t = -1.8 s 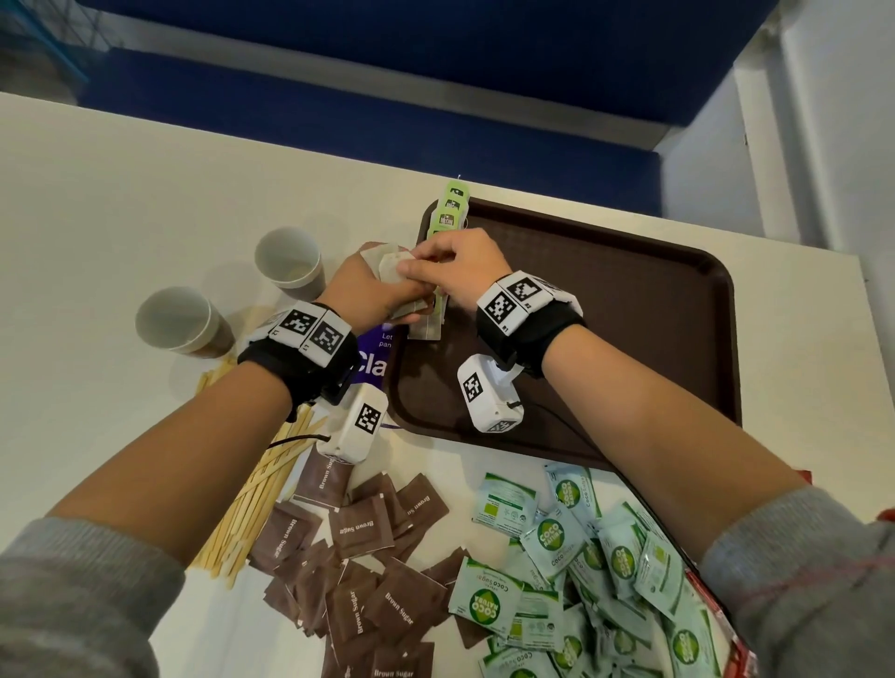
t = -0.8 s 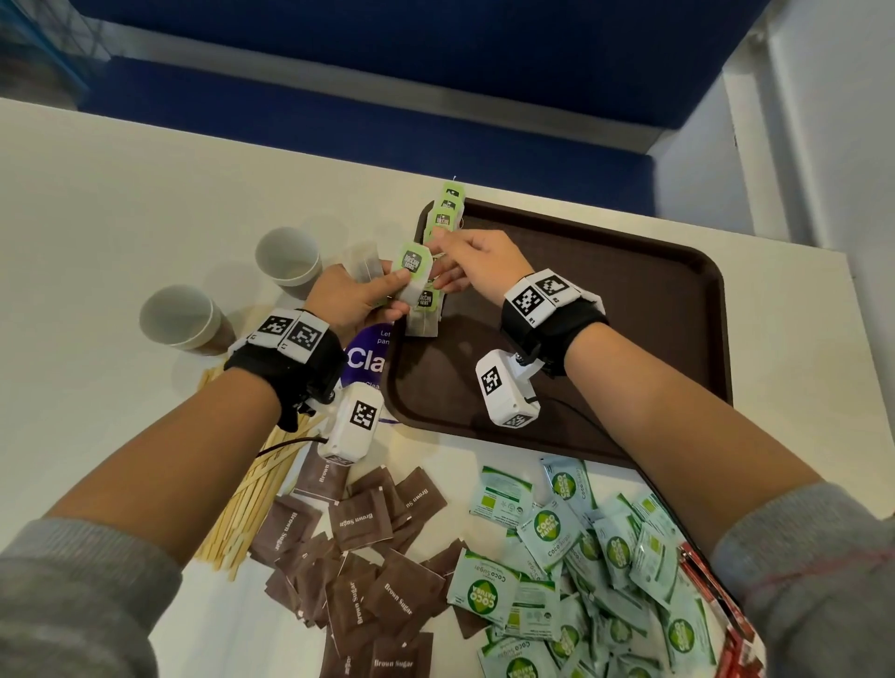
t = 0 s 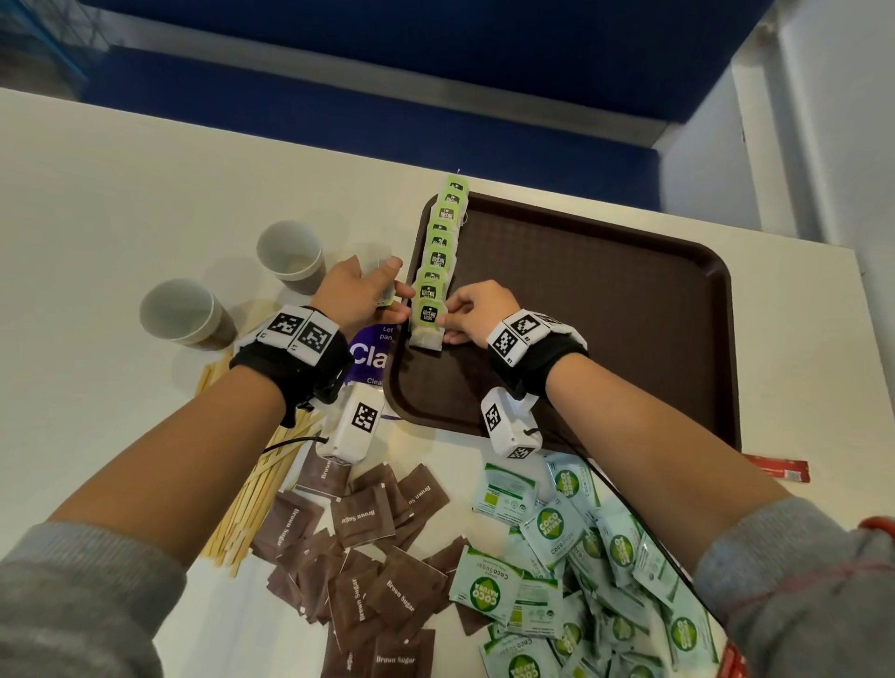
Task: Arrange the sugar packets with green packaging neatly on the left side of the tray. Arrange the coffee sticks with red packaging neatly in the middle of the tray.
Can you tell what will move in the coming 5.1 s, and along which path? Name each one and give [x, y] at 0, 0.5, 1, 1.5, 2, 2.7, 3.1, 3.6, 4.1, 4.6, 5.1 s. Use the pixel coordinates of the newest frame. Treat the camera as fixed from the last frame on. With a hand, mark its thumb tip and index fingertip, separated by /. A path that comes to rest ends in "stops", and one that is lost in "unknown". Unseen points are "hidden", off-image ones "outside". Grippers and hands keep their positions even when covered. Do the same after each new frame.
green-label sachet: [375, 266] [388, 275] [413, 291] [420, 280] [424, 293] [425, 340] [421, 339] [421, 333] [421, 328] stops
bunch of red coffee sticks: hidden hidden hidden hidden hidden hidden hidden hidden hidden [788, 550] [823, 547]
left hand: [399, 255]/[398, 263] [408, 283]/[413, 277] [432, 313]/[437, 310] [401, 265]/[411, 245] [421, 271]/[422, 267] [421, 331]/[416, 318] [419, 321]/[412, 312] [419, 317]/[411, 302] [521, 365]/[516, 328] [751, 547]/[744, 490] [796, 565]/[743, 463]
right hand: [436, 320]/[440, 313] [433, 310]/[449, 301] [408, 294]/[414, 284] [447, 300]/[430, 284] [425, 274]/[426, 270] [429, 336]/[433, 323] [429, 337]/[432, 319] [428, 348]/[440, 326] [523, 340]/[535, 310] [780, 472]/[801, 421] [782, 570]/[793, 473]

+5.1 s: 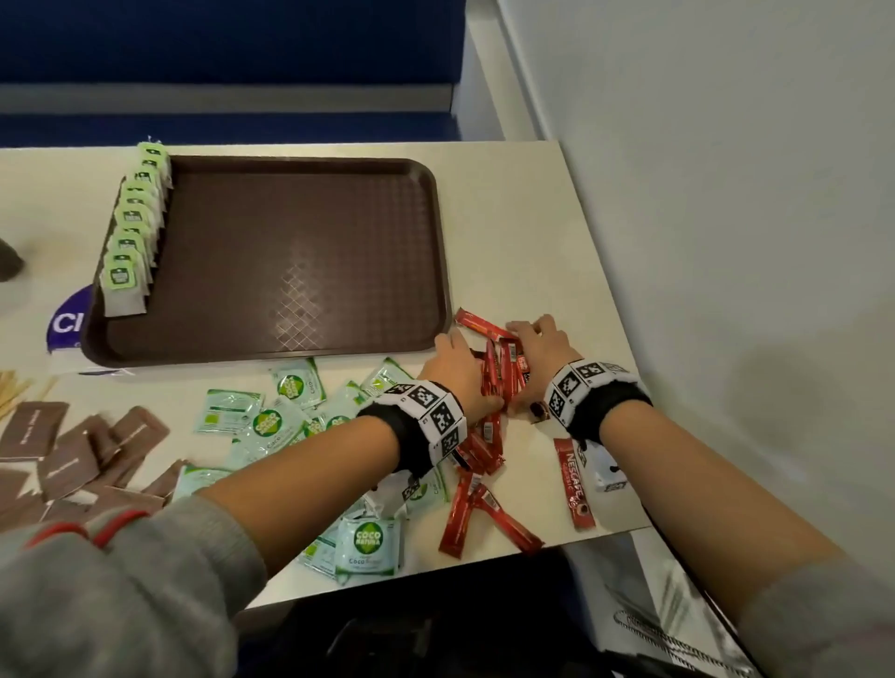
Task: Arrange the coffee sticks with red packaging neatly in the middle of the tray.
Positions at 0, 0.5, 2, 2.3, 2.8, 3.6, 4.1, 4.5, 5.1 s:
bunch of red coffee sticks: [503, 372] [507, 350] [128, 217] [124, 213] [145, 206] [99, 154] [94, 152] [96, 150] [107, 155]
red coffee stick: hidden hidden [215, 232] [232, 250] [216, 256] [203, 177] [217, 178] [218, 180] [195, 170]
red coffee stick: hidden hidden [155, 178] [154, 171] [180, 171] [139, 127] [122, 121] [124, 119] [140, 127]
left hand: [503, 399]/[455, 330] [499, 374]/[478, 350] [171, 229]/[182, 233] [166, 223]/[181, 218] [179, 216]/[199, 217] [136, 166]/[154, 173] [129, 162]/[145, 175] [127, 159]/[146, 174] [141, 164]/[158, 171]
right hand: [505, 411]/[510, 329] [503, 361]/[505, 333] [240, 230]/[249, 217] [230, 253]/[229, 224] [199, 237]/[215, 226] [220, 170]/[222, 172] [239, 181]/[245, 173] [234, 185]/[237, 175] [172, 124]/[191, 111]

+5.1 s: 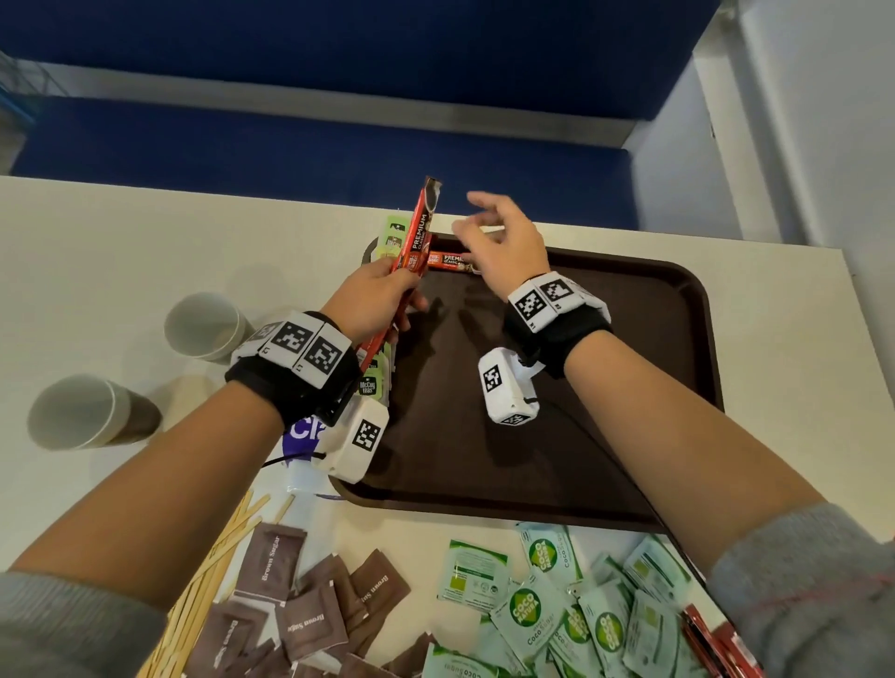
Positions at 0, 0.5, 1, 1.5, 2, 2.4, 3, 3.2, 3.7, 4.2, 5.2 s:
bunch of red coffee sticks: [406, 268] [407, 286] [383, 262] [379, 269] [376, 269] [378, 269] [394, 266] [405, 275] [377, 266] [406, 262] [364, 267]
red coffee stick: [422, 219] [479, 229] [472, 268] [473, 284] [453, 284] stops
red coffee stick: hidden hidden hidden hidden hidden hidden hidden [420, 279] [451, 281] [465, 325] [451, 308]
left hand: [419, 266]/[425, 267] [438, 282]/[426, 297] [426, 250]/[411, 244] [410, 266]/[385, 252] [408, 264]/[387, 250] [411, 264]/[391, 252] [427, 266]/[407, 255] [442, 287]/[415, 260] [414, 267]/[412, 269] [457, 270]/[451, 265] [399, 248]/[404, 262]
right hand: [454, 218]/[466, 197] [471, 210]/[487, 200] [460, 253]/[482, 242] [502, 282]/[495, 268] [481, 285]/[484, 273] [472, 295]/[482, 273] [453, 241]/[461, 247] [419, 237]/[424, 244] [462, 274]/[467, 261] [449, 308]/[440, 217] [471, 304]/[471, 295]

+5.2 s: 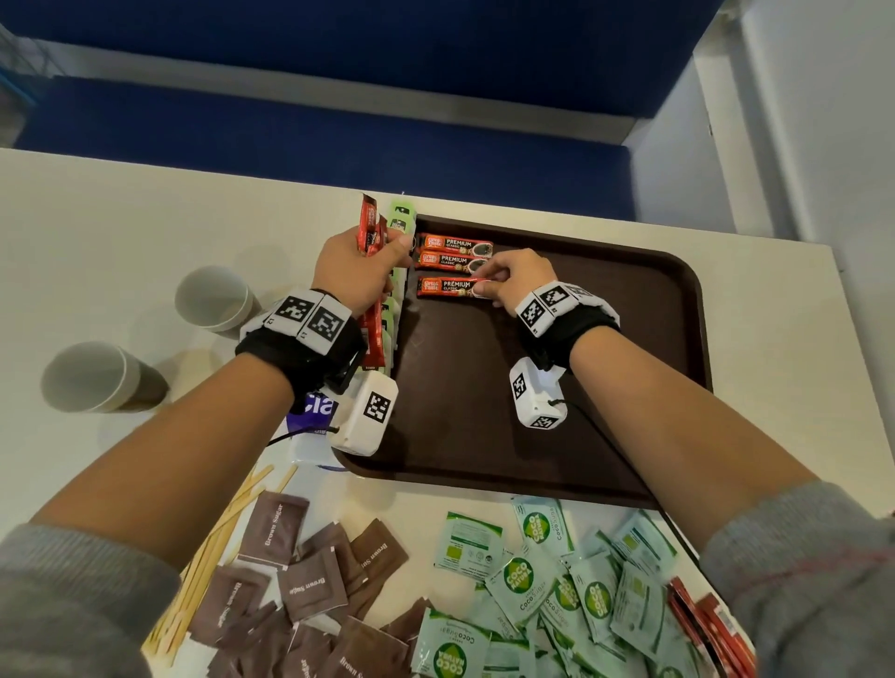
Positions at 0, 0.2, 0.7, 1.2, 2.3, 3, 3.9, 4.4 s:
bunch of red coffee sticks: [371, 245] [370, 244] [376, 243] [376, 238] [394, 248] [408, 243] [366, 245] [369, 241]
red coffee stick: hidden hidden hidden hidden [458, 259] [466, 302] [448, 298] [444, 297]
left hand: [405, 227]/[409, 241] [405, 231]/[408, 244] [411, 233]/[412, 241] [404, 213]/[404, 246] [437, 271]/[437, 264] [455, 257]/[456, 249] [403, 243]/[403, 252] [405, 231]/[399, 240]
right hand: [472, 287]/[473, 278] [471, 285]/[475, 277] [466, 292]/[478, 274] [433, 259]/[451, 257] [476, 253]/[459, 222] [442, 292]/[465, 197] [472, 298]/[467, 288] [458, 306]/[464, 288]

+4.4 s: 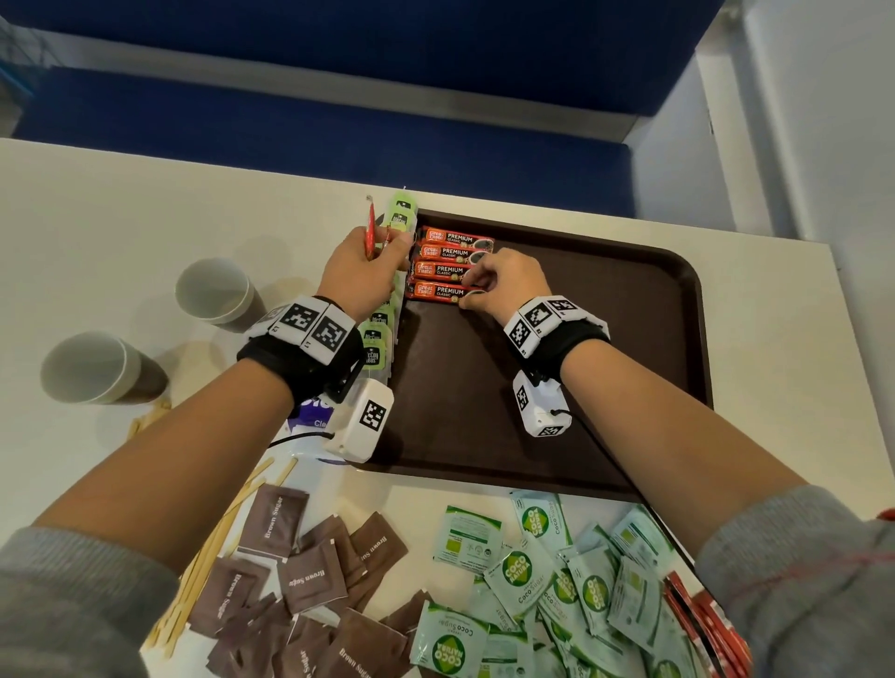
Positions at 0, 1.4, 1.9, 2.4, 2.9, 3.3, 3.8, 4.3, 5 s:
red coffee stick: hidden [440, 253] [452, 299] [448, 309] stops
red coffee stick: hidden [364, 227] [364, 245] [367, 246] [384, 244] [395, 244] [432, 273] [440, 286] [450, 332]
left hand: [406, 225]/[400, 234] [388, 215]/[379, 225] [393, 248]/[376, 244] [397, 245]/[382, 243] [391, 228]/[400, 234] [396, 233]/[410, 237] [447, 271]/[447, 258] [430, 277]/[413, 259] [443, 321]/[431, 294]
right hand: [459, 301]/[465, 284] [470, 259]/[454, 245] [484, 296]/[474, 284] [476, 308]/[480, 299] [453, 316]/[453, 293] [443, 292]/[453, 275] [437, 258]/[442, 248] [436, 305]/[442, 286] [464, 327]/[463, 319]

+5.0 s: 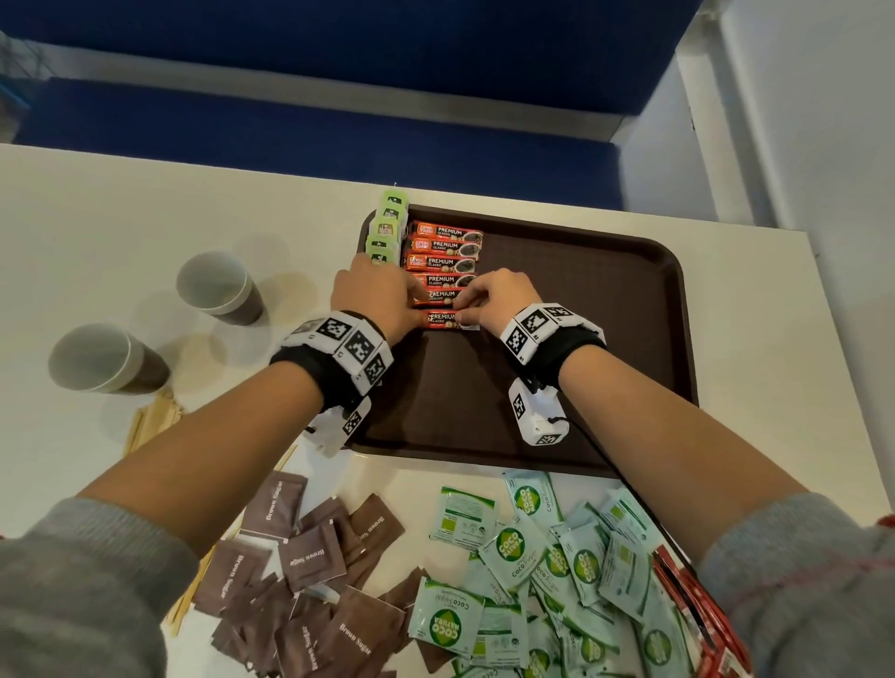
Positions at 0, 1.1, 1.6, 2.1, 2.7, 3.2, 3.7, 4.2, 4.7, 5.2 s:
red coffee stick: hidden hidden hidden [721, 433] [825, 478] [843, 601] [834, 600] [778, 621] [823, 572] [755, 426]
red coffee stick: hidden hidden hidden outside outside outside outside outside [827, 617] [716, 479]
small bunch of red coffee sticks: [688, 594] [688, 594] [688, 594] [688, 594] [749, 550] [743, 630] [735, 594] [733, 572] [730, 521] [643, 401]
red coffee stick: hidden hidden outside outside outside [749, 669] [732, 646] [716, 624] [699, 601] [615, 504]
red coffee stick: hidden hidden outside outside outside outside outside [743, 638] hidden hidden
left hand: [434, 309]/[423, 285] [434, 312]/[426, 282] [576, 393]/[572, 349] [708, 599]/[732, 550] [748, 576]/[742, 557] outside/[749, 623] [743, 640]/[719, 598] [739, 663]/[718, 617] [740, 559]/[711, 563] [674, 450]/[655, 459]
right hand: [455, 316]/[455, 308] [466, 296]/[473, 286] [579, 339]/[576, 328] [736, 461]/[729, 422] [845, 501]/[805, 499] [801, 652]/[860, 647] [808, 611]/[827, 617] [763, 669]/[788, 657] [791, 576]/[818, 595] [710, 444]/[716, 434]

